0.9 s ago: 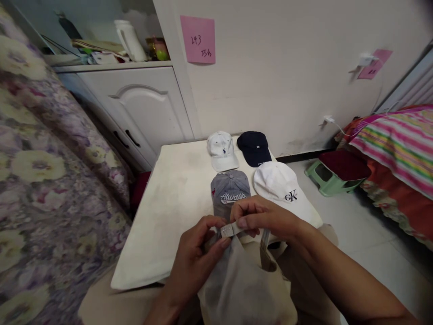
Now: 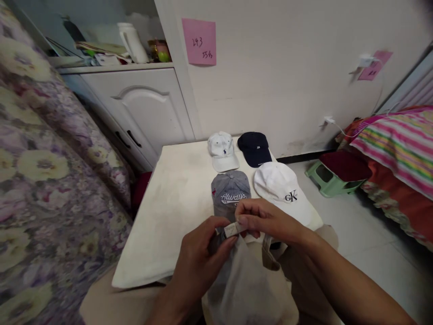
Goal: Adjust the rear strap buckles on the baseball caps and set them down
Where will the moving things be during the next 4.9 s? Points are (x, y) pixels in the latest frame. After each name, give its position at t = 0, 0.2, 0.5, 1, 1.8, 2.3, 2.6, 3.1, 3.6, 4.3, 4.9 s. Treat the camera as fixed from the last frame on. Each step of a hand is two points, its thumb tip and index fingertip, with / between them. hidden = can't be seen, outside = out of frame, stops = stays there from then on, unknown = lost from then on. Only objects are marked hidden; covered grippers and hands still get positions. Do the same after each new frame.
beige baseball cap: (249, 282) (251, 282) (252, 284) (252, 288) (253, 295) (252, 296) (252, 298) (251, 300) (251, 301) (251, 296) (252, 296)
left hand: (231, 236)/(233, 229) (233, 236)/(234, 229) (235, 238)/(236, 231) (239, 241)/(239, 233) (235, 239)/(241, 233) (243, 245)/(238, 245) (247, 248)/(240, 245) (248, 252)/(237, 249) (236, 237)/(238, 242) (234, 232)/(239, 241) (247, 272)/(237, 246)
right hand: (236, 221)/(243, 227) (238, 222)/(247, 229) (242, 222)/(248, 231) (247, 223)/(252, 234) (250, 235)/(257, 239) (254, 242)/(254, 236) (251, 247)/(252, 238) (246, 249)/(247, 238) (244, 252)/(247, 238) (248, 249)/(250, 234) (256, 246)/(250, 237)

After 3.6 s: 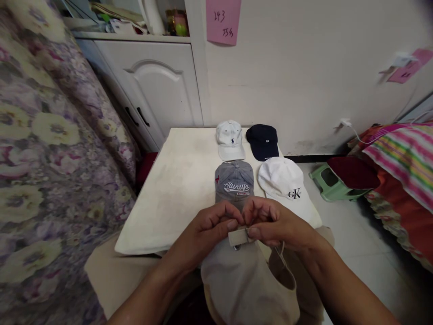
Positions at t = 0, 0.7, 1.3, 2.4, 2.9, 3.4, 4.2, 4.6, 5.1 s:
beige baseball cap: (249, 280) (249, 276) (250, 276) (252, 278) (255, 277) (252, 276) (248, 273) (245, 273) (242, 268)
left hand: (240, 221)/(240, 225) (238, 215)/(241, 225) (247, 254)/(238, 229) (249, 242)/(246, 235) (240, 233)/(255, 222) (249, 234)/(241, 246) (231, 218)/(231, 238) (234, 230)/(232, 243) (218, 224)/(216, 235)
right hand: (247, 235)/(250, 224) (250, 233)/(253, 220) (260, 231)/(253, 223) (251, 245)/(255, 226) (253, 246)/(262, 225) (253, 231)/(251, 222) (265, 224)/(264, 232) (265, 225)/(262, 230) (278, 246)/(268, 245)

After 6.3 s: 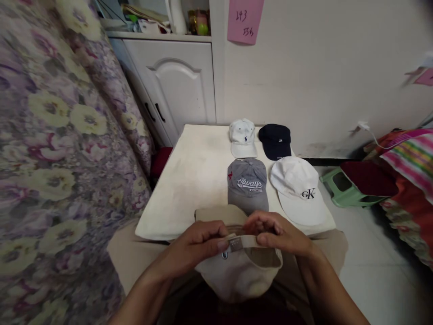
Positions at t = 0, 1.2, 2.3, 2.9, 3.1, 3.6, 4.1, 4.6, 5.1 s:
left hand: (230, 243)/(222, 255) (235, 242)/(236, 248) (238, 237)/(231, 249) (238, 238)/(233, 250) (237, 238)/(233, 249) (241, 243)/(235, 252) (242, 238)/(237, 253) (234, 236)/(238, 241) (229, 232)/(232, 236)
right hand: (258, 243)/(249, 233) (243, 247)/(239, 237) (238, 244)/(239, 232) (249, 222)/(244, 229) (252, 234)/(252, 230) (252, 237)/(254, 238) (238, 251)/(242, 235) (240, 247)/(243, 233) (236, 244)/(237, 230)

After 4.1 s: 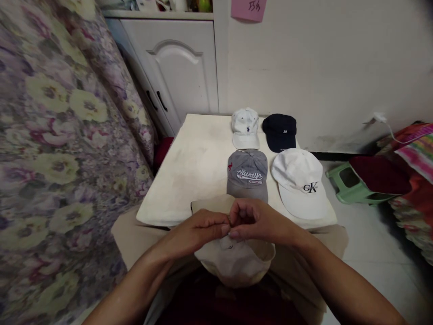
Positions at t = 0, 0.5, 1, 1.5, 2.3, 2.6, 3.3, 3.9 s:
beige baseball cap: (233, 247) (233, 246) (231, 244) (230, 242) (230, 239) stops
left hand: (233, 228)/(228, 243) (226, 226)/(229, 231) (221, 222)/(225, 225) (227, 228)/(223, 235) (223, 220)/(218, 229) (223, 218)/(220, 224) (223, 223)/(217, 224) (225, 219)/(217, 224)
right hand: (228, 240)/(234, 225) (231, 236)/(236, 223) (228, 234)/(230, 220) (230, 232)/(226, 227) (229, 227)/(228, 229) (229, 219)/(229, 219) (228, 220)/(231, 221) (236, 221)/(238, 219)

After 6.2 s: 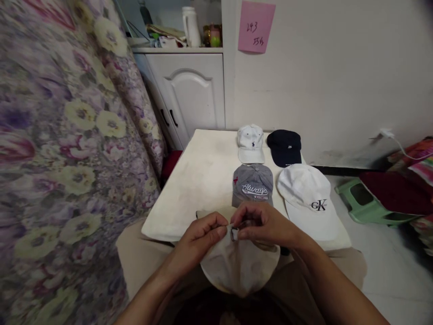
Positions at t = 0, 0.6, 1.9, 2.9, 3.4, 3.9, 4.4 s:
left hand: (228, 227)/(227, 236) (230, 227)/(228, 236) (235, 224)/(229, 238) (235, 223)/(231, 236) (229, 229)/(224, 240) (225, 231)/(221, 246) (227, 231)/(223, 246)

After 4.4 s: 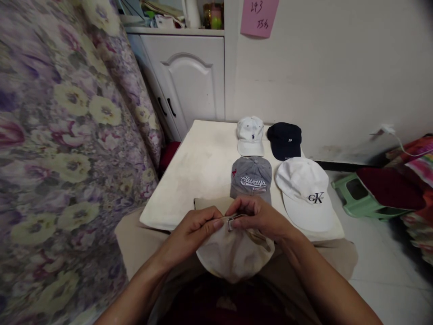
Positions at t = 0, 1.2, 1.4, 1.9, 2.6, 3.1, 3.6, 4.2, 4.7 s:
left hand: (224, 220)/(220, 235) (228, 218)/(221, 233) (227, 215)/(220, 230) (230, 214)/(222, 230) (228, 215)/(220, 230) (230, 217)/(221, 233) (230, 217)/(221, 232) (230, 217)/(221, 233) (233, 223)/(227, 237)
right hand: (231, 228)/(229, 215) (232, 226)/(232, 216) (236, 224)/(232, 213) (233, 226)/(233, 216) (236, 230)/(232, 216) (237, 228)/(234, 219) stops

